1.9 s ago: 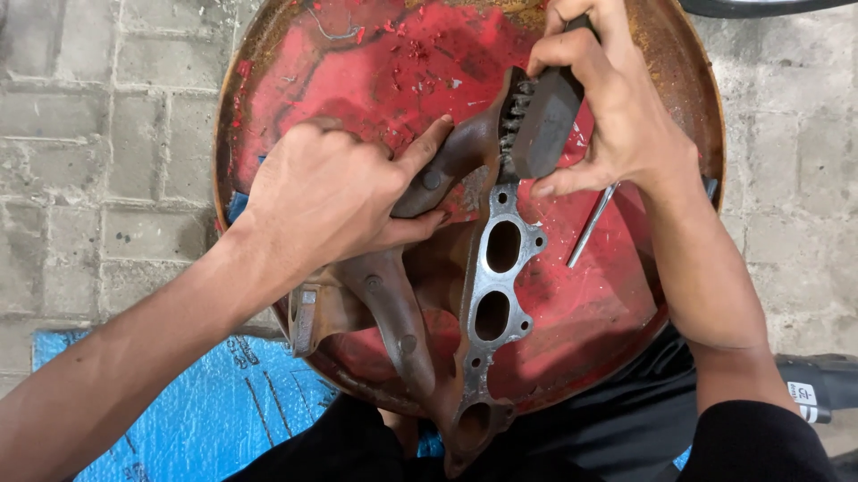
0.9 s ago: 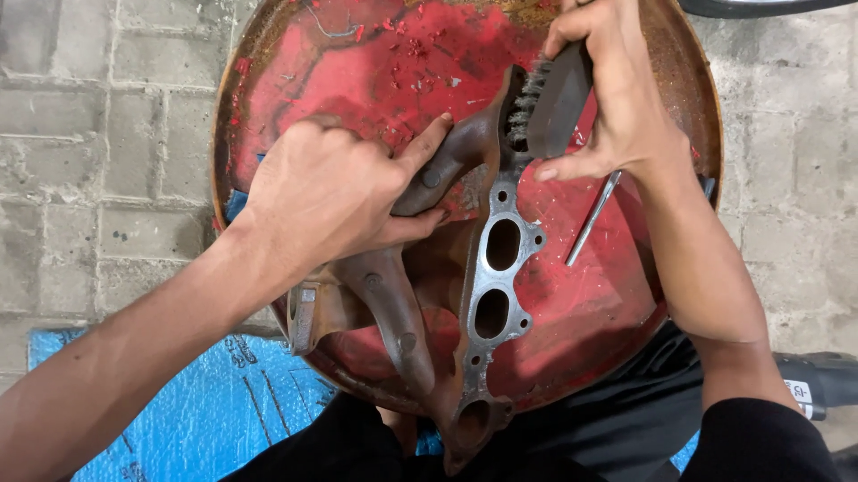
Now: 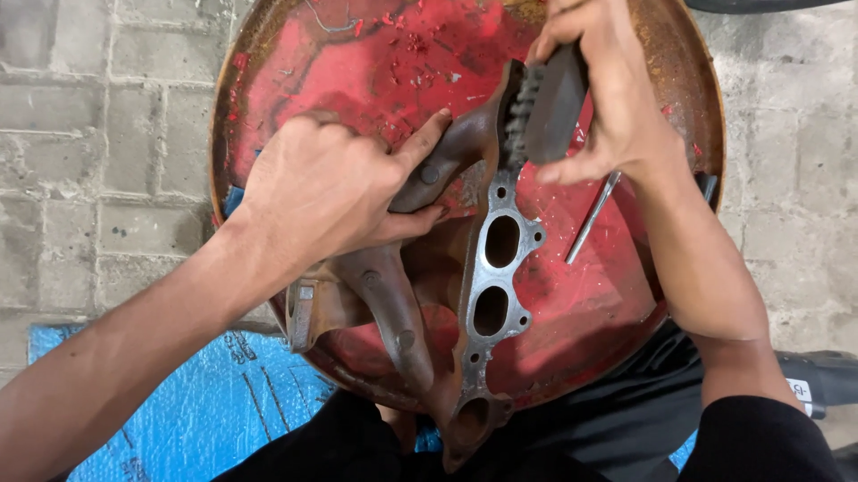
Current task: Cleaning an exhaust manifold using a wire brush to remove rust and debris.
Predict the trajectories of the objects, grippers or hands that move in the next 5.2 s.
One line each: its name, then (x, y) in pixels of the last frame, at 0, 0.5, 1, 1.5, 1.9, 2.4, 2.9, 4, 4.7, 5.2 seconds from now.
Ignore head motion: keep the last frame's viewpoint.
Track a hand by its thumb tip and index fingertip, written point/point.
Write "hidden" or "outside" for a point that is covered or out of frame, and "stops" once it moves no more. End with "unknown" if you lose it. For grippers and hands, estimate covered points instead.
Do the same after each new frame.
wire brush: (552, 103) (550, 118) (568, 114) (564, 112) (570, 94) (549, 100) (558, 87) (554, 97) (543, 115) (556, 81)
right hand: (539, 184)/(545, 60) (541, 188)/(547, 59) (554, 190)/(553, 71) (552, 190)/(548, 68) (549, 176)/(557, 58) (532, 171)/(548, 51) (536, 161)/(556, 43) (527, 172)/(550, 50) (518, 186)/(534, 60) (533, 162)/(539, 33)

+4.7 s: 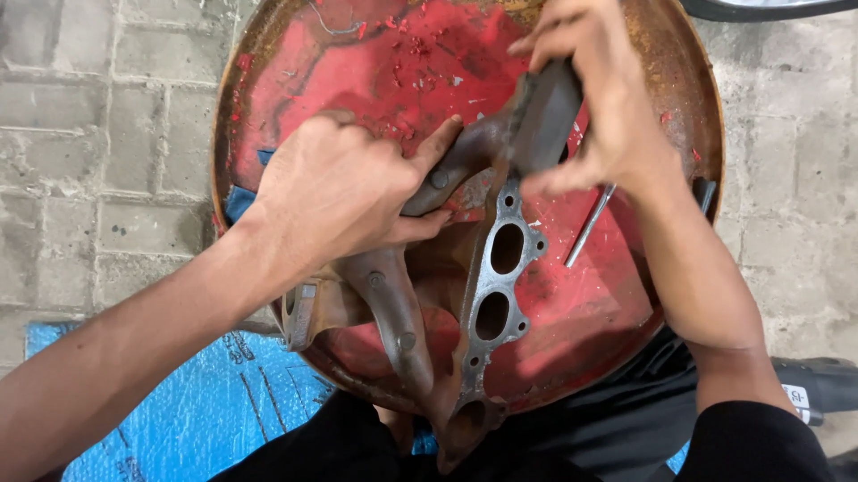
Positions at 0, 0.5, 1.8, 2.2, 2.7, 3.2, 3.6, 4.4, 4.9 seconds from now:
wire brush: (547, 118) (560, 84) (548, 113) (552, 101) (531, 140) (533, 133) (536, 126) (538, 119) (539, 119)
right hand: (520, 188)/(538, 63) (536, 164)/(544, 36) (528, 193)/(527, 53) (531, 190)/(527, 35) (520, 222)/(506, 66) (525, 215)/(512, 61) (523, 210)/(512, 52) (525, 205)/(512, 49) (527, 204)/(514, 49)

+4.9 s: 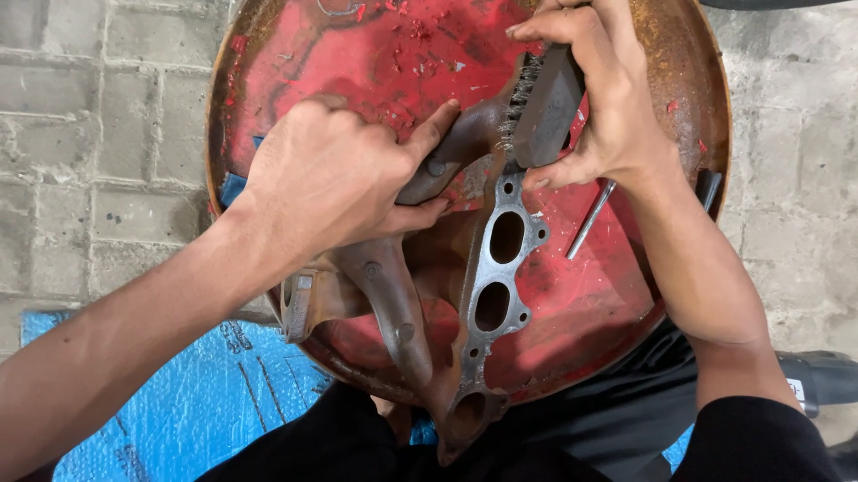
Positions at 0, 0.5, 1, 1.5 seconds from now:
wire brush: (546, 107) (552, 93) (537, 129) (546, 114)
right hand: (531, 196)/(520, 32) (528, 182)/(530, 24) (523, 213)/(518, 47) (532, 199)/(525, 38)

